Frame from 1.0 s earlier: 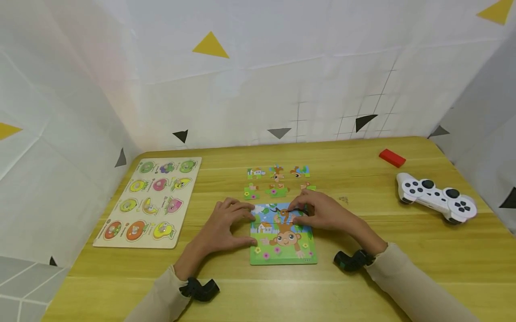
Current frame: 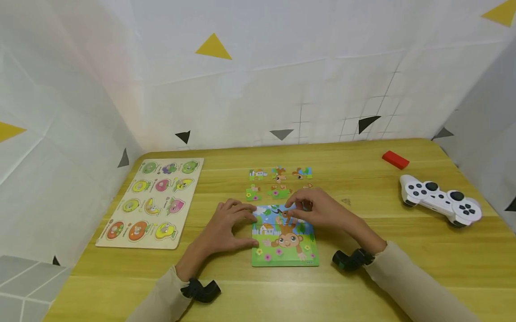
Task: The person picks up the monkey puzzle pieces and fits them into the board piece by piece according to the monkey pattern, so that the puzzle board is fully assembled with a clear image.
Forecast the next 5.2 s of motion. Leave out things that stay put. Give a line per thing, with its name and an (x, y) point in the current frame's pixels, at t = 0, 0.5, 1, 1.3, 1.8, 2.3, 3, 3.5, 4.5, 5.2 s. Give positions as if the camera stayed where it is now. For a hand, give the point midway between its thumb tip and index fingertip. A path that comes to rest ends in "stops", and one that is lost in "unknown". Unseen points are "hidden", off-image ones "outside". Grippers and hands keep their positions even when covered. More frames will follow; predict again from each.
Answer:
puzzle piece with white house: (258, 174) (258, 174) (258, 174) (258, 174) (258, 174) (256, 174) (257, 174) (257, 172) (273, 180) (282, 204)
right hand: (293, 212) (278, 192) (268, 176) (265, 172) (262, 174) (261, 174) (261, 174) (260, 169) (277, 177) (287, 201)

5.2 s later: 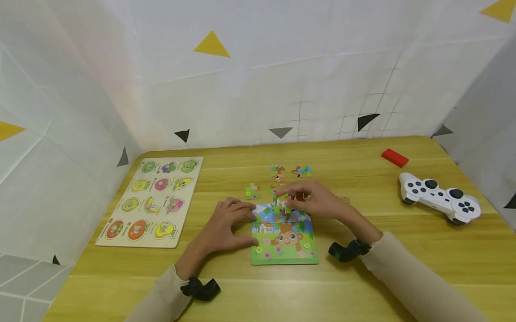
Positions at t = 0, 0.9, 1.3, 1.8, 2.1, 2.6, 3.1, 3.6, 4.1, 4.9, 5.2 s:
puzzle piece with white house: (281, 203) (264, 226) stops
right hand: (286, 199) (271, 224) (270, 228) (267, 233) (266, 235) (266, 236) (266, 236) (279, 206) (287, 174) (281, 170) (280, 170)

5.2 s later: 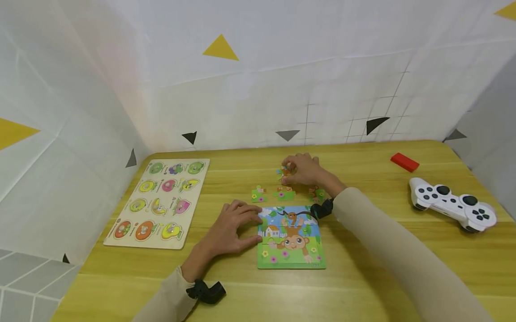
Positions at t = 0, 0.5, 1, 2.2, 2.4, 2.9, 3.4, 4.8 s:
puzzle piece with monkey face: (285, 173) (285, 171) (288, 172) (298, 196) (295, 209) (292, 231) stops
right hand: (287, 173) (288, 167) (291, 165) (304, 187) (302, 196) (294, 222) (292, 228) (292, 237)

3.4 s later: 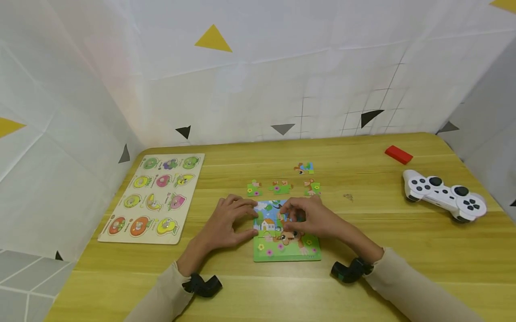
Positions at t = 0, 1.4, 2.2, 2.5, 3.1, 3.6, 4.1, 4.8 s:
right hand: (287, 221) (288, 229) (311, 176) (313, 168) (312, 166) (312, 168) (313, 163) (320, 162)

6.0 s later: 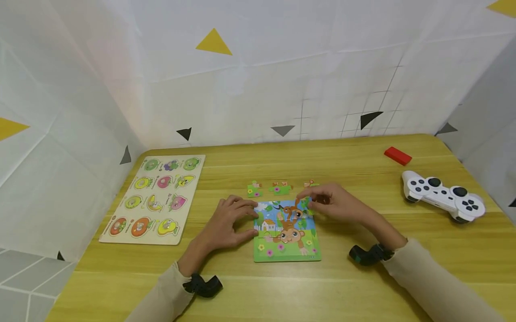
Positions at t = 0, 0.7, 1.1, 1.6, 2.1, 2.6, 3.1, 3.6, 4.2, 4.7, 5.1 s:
puzzle piece with monkey eye and blue sky: (298, 211) (303, 226) stops
right hand: (309, 204) (306, 225) (305, 223) (302, 230) (302, 230) (300, 218) (285, 187) (263, 188) (258, 187) stops

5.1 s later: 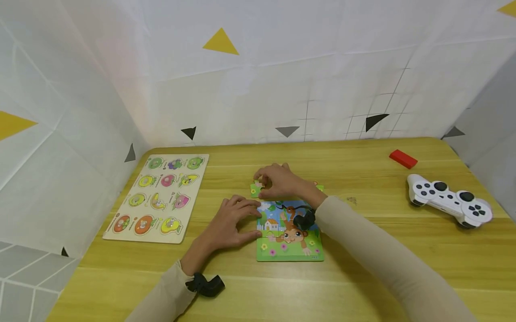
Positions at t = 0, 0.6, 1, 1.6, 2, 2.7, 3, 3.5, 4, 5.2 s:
green corner puzzle piece with yellow flower: (257, 190) (259, 190) (263, 190) (269, 208) (272, 230) (269, 245) stops
right hand: (261, 188) (263, 189) (268, 189) (275, 207) (278, 231) (278, 250) (277, 250) (275, 255) (274, 254) (288, 194)

